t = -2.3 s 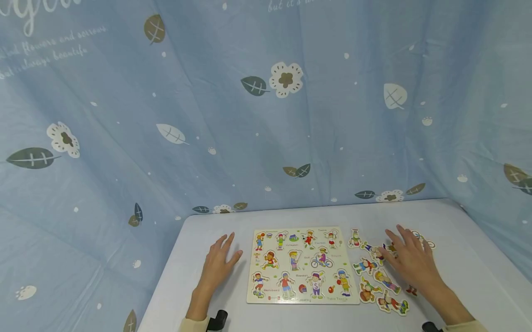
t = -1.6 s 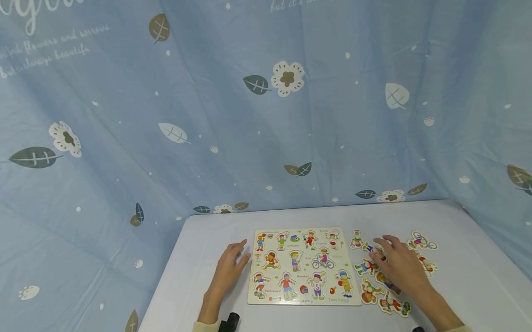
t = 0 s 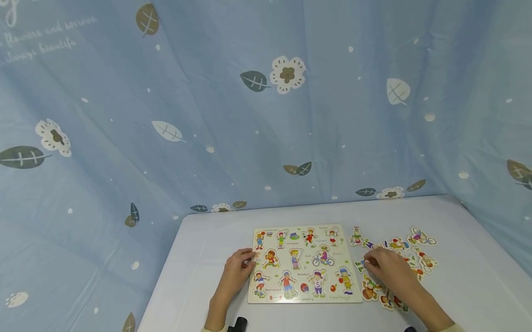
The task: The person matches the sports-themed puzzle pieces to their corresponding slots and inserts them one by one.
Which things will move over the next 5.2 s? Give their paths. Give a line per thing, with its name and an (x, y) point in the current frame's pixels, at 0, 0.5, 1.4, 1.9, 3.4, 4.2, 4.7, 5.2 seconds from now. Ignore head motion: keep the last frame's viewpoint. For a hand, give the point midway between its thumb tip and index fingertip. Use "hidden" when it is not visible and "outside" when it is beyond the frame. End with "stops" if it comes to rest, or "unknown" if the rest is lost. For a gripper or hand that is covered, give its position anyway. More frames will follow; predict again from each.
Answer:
blue roller skater puzzle piece: (364, 265) (364, 265) (364, 264) (358, 263) (313, 274) (291, 284) stops
right hand: (365, 267) (365, 268) (365, 266) (356, 264) (308, 275) (287, 282) (282, 287) (282, 289)

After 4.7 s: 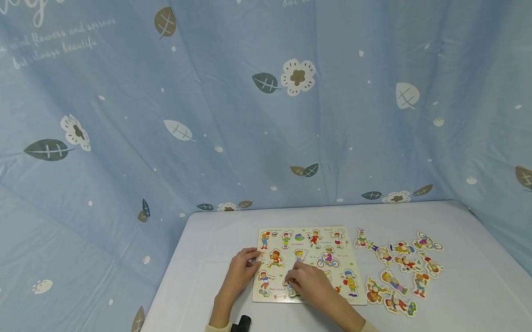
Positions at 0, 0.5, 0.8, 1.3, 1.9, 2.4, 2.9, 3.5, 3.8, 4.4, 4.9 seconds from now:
right hand: (286, 286) (287, 288) (287, 287) (287, 288) (288, 290) (302, 292) (326, 291) (359, 293) (367, 297) (371, 298) (372, 298)

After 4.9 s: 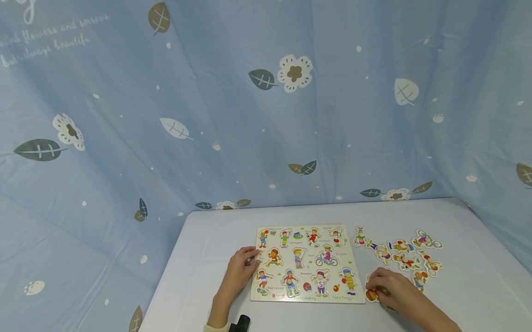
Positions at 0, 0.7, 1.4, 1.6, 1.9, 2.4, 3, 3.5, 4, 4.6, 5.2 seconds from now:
orange runner puzzle piece: (373, 290) (373, 291) (372, 289) (369, 287) (359, 282) (348, 278) (327, 266) (315, 266) (301, 262) (279, 258) (274, 259)
right hand: (371, 297) (372, 296) (370, 293) (365, 290) (358, 286) (350, 280) (328, 270) (311, 267) (298, 265) (280, 261) (272, 261)

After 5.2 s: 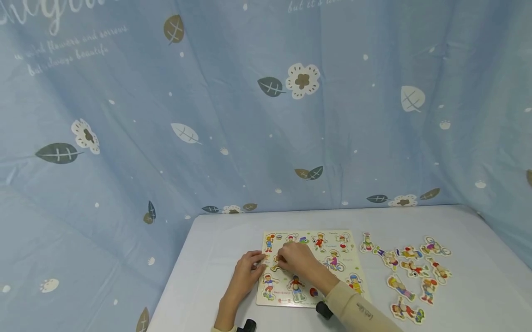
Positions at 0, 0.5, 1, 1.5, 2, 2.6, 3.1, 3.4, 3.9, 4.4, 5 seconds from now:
right hand: (278, 265) (276, 266) (276, 266) (277, 266) (277, 265) (277, 265) (285, 267) (299, 269) (322, 271) (352, 277) (382, 286)

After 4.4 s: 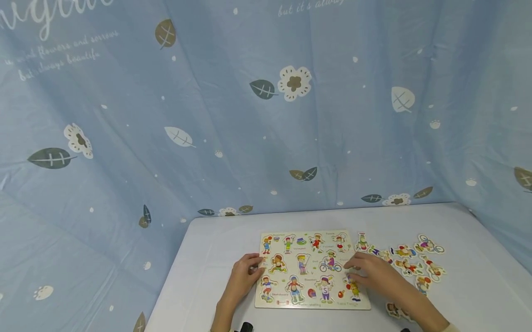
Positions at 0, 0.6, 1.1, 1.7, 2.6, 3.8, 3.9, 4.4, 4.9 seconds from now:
blond golfer in purple puzzle piece: (393, 284) (393, 284) (393, 284) (393, 284) (393, 283) (385, 281) (382, 280) (366, 275) (345, 266)
right hand: (347, 277) (377, 285) (388, 291) (392, 292) (392, 292) (382, 287) (379, 286) (363, 278) (341, 268)

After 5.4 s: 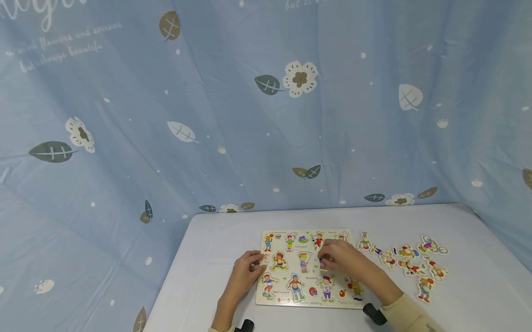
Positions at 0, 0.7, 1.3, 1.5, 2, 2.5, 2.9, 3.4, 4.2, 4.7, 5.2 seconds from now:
blond golfer in purple puzzle piece: (323, 260) (309, 262) (305, 262) stops
right hand: (320, 263) (306, 266) (299, 267) (299, 267) (300, 265) (301, 264) (302, 264) (314, 263) (357, 243) (362, 244) (363, 245)

